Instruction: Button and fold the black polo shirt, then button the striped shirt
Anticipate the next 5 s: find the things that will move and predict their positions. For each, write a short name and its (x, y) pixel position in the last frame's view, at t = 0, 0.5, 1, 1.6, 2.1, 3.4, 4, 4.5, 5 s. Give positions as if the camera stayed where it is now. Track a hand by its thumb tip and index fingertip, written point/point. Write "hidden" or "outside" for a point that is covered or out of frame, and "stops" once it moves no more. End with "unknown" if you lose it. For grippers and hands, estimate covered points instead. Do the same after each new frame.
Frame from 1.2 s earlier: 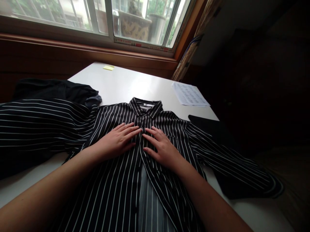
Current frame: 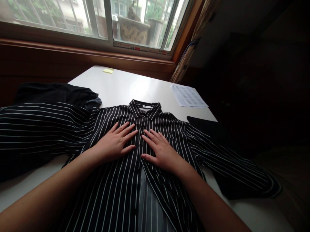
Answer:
black shirt with white stripes: (140, 163) (141, 163) (141, 156) (142, 147) (141, 147) (143, 144) stops
left hand: (135, 147)/(139, 131) (134, 142)/(137, 127) (133, 132)/(137, 121) unknown
right hand: (142, 156)/(141, 136) (145, 157)/(146, 133) (146, 142)/(146, 127) (146, 129)/(147, 117) (147, 127)/(148, 116) (149, 151)/(152, 149) (151, 152)/(153, 151) (152, 153)/(152, 152) (150, 150)/(151, 148)

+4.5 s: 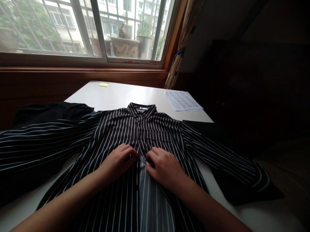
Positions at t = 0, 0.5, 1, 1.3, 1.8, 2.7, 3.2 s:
right hand: (149, 162)/(150, 162) (147, 159)/(148, 157) (149, 160)/(149, 159) (146, 160)/(149, 159) (150, 157)/(149, 158) (147, 155)/(146, 155) (145, 156)/(143, 155)

